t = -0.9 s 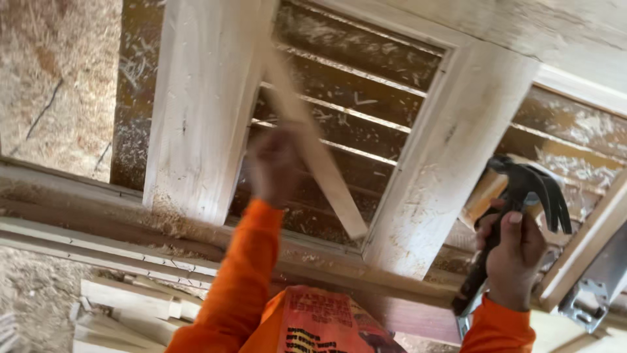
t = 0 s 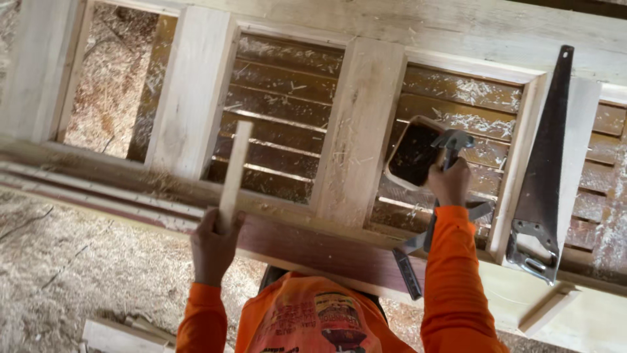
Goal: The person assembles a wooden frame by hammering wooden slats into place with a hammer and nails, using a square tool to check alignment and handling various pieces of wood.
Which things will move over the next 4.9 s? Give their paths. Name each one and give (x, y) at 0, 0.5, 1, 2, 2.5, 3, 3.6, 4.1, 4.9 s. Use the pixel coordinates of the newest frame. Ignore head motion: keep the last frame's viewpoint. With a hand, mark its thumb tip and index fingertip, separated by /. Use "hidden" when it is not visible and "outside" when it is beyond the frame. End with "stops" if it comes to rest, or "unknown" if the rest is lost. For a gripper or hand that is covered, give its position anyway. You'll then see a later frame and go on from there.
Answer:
thin pale wooden slat: (229, 201) (296, 210) (356, 225) (473, 235) (453, 259) (462, 226) (548, 259) stops
claw hammer: (445, 178) (492, 302) outside outside (554, 279) (541, 300) (557, 266) (486, 241) hidden
plastic tub of nails: (415, 154) (464, 256) outside outside outside stops
hand saw: (545, 176) (545, 176) (545, 176) (545, 176) (545, 176) (545, 176) (537, 203) (476, 195) (587, 286)
metal try square: (419, 242) (419, 242) (419, 242) (419, 242) (419, 242) (419, 242) (419, 242) (419, 242) (420, 295)
reddish-brown wooden plank: (323, 255) (323, 255) (323, 255) (323, 255) (323, 255) (323, 255) (323, 255) (323, 255) (321, 350)
left hand: (236, 215)/(229, 224) (295, 231)/(285, 214) (354, 244)/(341, 230) (479, 249)/(457, 234) (467, 252)/(446, 251) (473, 218)/(453, 216) (468, 234)/(441, 214) (283, 313)/(265, 313) (351, 337)/(349, 301)
right hand: (437, 166)/(450, 167) (481, 279)/(490, 289) outside (617, 315)/outside (543, 282)/(548, 275) (504, 301)/(517, 286) (542, 267)/(557, 271) (440, 252)/(447, 241) (402, 323)/(412, 316)

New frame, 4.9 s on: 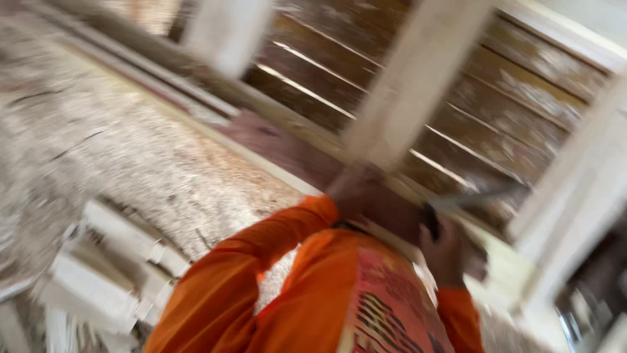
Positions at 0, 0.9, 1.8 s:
metal try square: (458, 201) (491, 181) (471, 89)
reddish-brown wooden plank: (348, 191) (282, 170) (253, 155)
left hand: (362, 222)/(377, 185) (307, 201)/(322, 170) (298, 191)/(318, 158)
right hand: (421, 227)/(435, 224) (427, 212)/(440, 208) (524, 269)/(547, 277)

